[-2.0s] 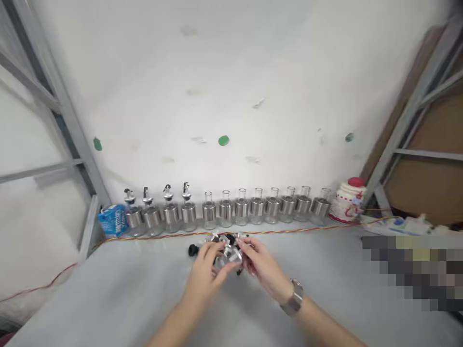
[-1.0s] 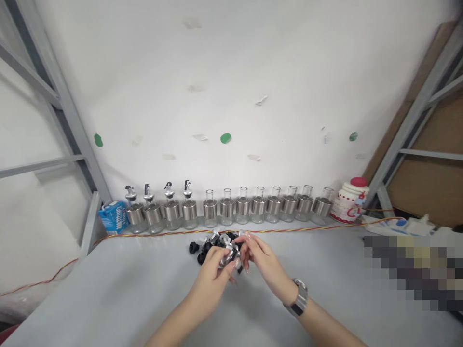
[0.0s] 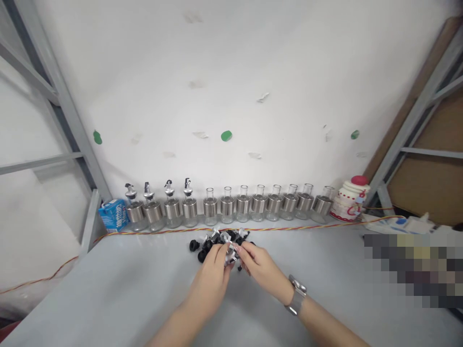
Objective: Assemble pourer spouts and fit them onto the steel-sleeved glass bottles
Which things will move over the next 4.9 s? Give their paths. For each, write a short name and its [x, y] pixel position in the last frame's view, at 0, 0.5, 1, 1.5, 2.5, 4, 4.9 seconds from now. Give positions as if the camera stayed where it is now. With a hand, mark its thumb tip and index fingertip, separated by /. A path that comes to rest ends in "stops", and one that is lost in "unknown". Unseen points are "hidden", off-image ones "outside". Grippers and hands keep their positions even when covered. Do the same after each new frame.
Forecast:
silver pourer spout: [231, 254] [230, 251] [229, 254] [236, 275] [230, 270] [233, 279] [232, 267]
left hand: [229, 264]/[235, 246] [233, 255]/[231, 251] [231, 255]/[237, 264] [253, 286]/[250, 278] [231, 273]/[234, 271] [240, 285]/[238, 288] [244, 259]/[241, 280]
right hand: [238, 247]/[244, 263] [244, 249]/[235, 228] [238, 259]/[230, 241] [239, 266]/[234, 250] [234, 259]/[234, 266] [238, 263]/[244, 285] [236, 265]/[239, 272]

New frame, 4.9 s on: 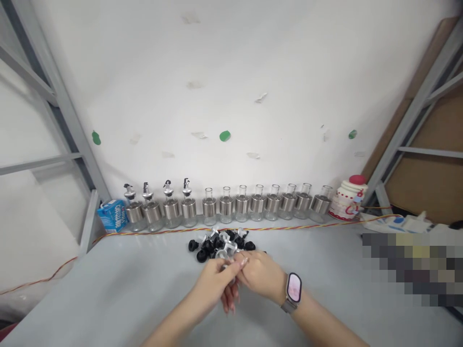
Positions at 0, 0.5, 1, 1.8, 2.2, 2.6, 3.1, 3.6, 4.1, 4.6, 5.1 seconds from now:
silver pourer spout: [230, 267] [229, 267] [222, 261] [229, 266] [231, 269] [232, 270] [230, 261] stops
left hand: [242, 258]/[239, 280] [243, 254]/[238, 280] [218, 239]/[227, 258] [223, 242]/[238, 275] [225, 247]/[241, 281] [226, 247]/[242, 282] [233, 260]/[234, 271] [219, 241]/[228, 269] [226, 245]/[226, 265] [228, 246]/[225, 271] [226, 248]/[225, 271]
right hand: [234, 265]/[237, 272] [236, 258]/[234, 263] [246, 233]/[245, 245] [239, 238]/[245, 261] [237, 244]/[248, 269] [235, 244]/[242, 276] [234, 242]/[241, 262] [233, 247]/[234, 263] [232, 260]/[234, 268] [238, 267]/[236, 278] [238, 266]/[232, 278]

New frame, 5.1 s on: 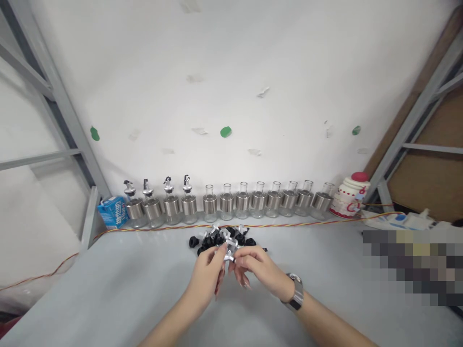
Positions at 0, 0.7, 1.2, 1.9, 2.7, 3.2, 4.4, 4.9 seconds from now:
right hand: [238, 263]/[233, 274] [241, 264]/[232, 258] [239, 262]/[234, 255] [237, 262]/[234, 254] [236, 266]/[229, 255] [237, 265]/[228, 263] [233, 267]/[234, 279] [228, 269]/[234, 284]

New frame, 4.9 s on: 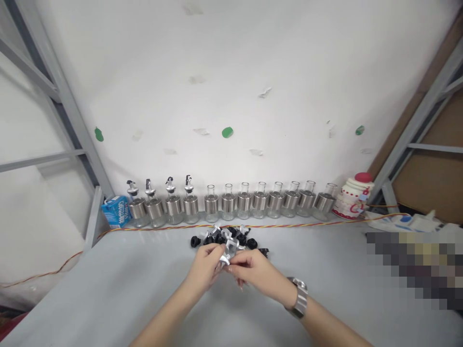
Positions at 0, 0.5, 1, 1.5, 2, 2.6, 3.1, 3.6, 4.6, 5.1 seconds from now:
silver pourer spout: [225, 259] [226, 255] [200, 231] [214, 243] hidden hidden hidden hidden hidden hidden
steel-sleeved glass bottle: [191, 205] [191, 205] [191, 205] [191, 205] [191, 205] [189, 207] [185, 208] [213, 244] [243, 268] [239, 262]
silver pourer spout with black lever and stopper: [190, 184] [190, 184] [190, 184] [190, 184] [190, 184] [190, 184] [185, 189] [251, 234] [274, 236] [264, 232]
left hand: [227, 243]/[220, 261] [228, 240]/[224, 260] [196, 220]/[196, 238] [221, 243]/[220, 238] [207, 227]/[205, 238] [191, 228]/[181, 241] [196, 232]/[196, 235] [210, 248]/[212, 227] [232, 290]/[235, 269] [229, 279]/[231, 264]
right hand: [229, 269]/[235, 283] [232, 262]/[241, 283] [236, 258]/[238, 271] [240, 237]/[236, 257] [239, 240]/[236, 261] [185, 203]/[192, 191] [183, 208]/[193, 190] [230, 247]/[232, 217] [259, 235]/[264, 242] [255, 231]/[260, 242]

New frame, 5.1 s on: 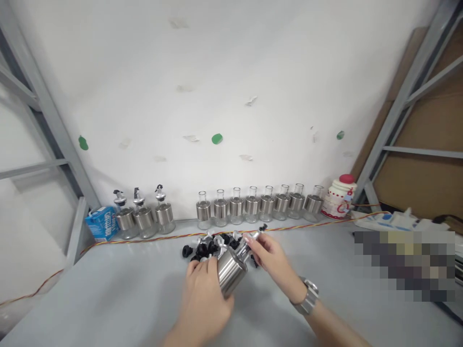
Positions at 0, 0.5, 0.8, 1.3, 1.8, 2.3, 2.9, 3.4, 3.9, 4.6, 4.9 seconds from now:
steel-sleeved glass bottle: [229, 272] [242, 305] [226, 271] [234, 284] [233, 282] [242, 297] [239, 291] [240, 309] [239, 296] [241, 310] [238, 294]
silver pourer spout with black lever and stopper: [254, 238] [273, 251] [253, 234] [259, 241] [256, 236] [264, 238] [262, 240] [277, 252] [267, 242] [276, 247] [270, 239]
right hand: [247, 237]/[251, 248] [257, 253]/[268, 263] [246, 236]/[252, 243] [251, 239]/[256, 244] [248, 237]/[248, 242] [251, 242]/[258, 255] [253, 245]/[251, 245] [271, 265]/[264, 252] [255, 247]/[257, 246] [275, 256]/[265, 249] [261, 240]/[259, 241]

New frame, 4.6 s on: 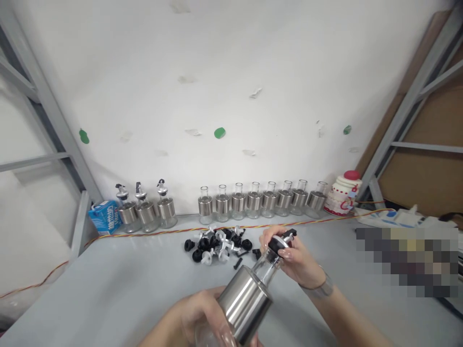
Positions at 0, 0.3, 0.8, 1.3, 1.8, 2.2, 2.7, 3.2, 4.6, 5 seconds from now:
steel-sleeved glass bottle: [245, 304] [241, 288] [247, 290] [181, 204] [187, 208] [189, 210] stops
silver pourer spout with black lever and stopper: [281, 242] [274, 234] [289, 221] [272, 228] [263, 230] [260, 232] [251, 239] [248, 240] [229, 261] [231, 262]
left hand: [224, 341]/[253, 327] [228, 325]/[248, 311] [260, 336]/[252, 293] [198, 212]/[184, 204] [198, 215]/[185, 207] [197, 221]/[186, 206] unknown
right hand: [278, 251]/[268, 244] [264, 236]/[262, 236] [277, 214]/[282, 223] [262, 223]/[268, 235] [252, 229]/[254, 237] [250, 233]/[251, 228] [245, 241]/[244, 228] [243, 243]/[242, 229] [231, 272]/[228, 256] [236, 250]/[232, 262]

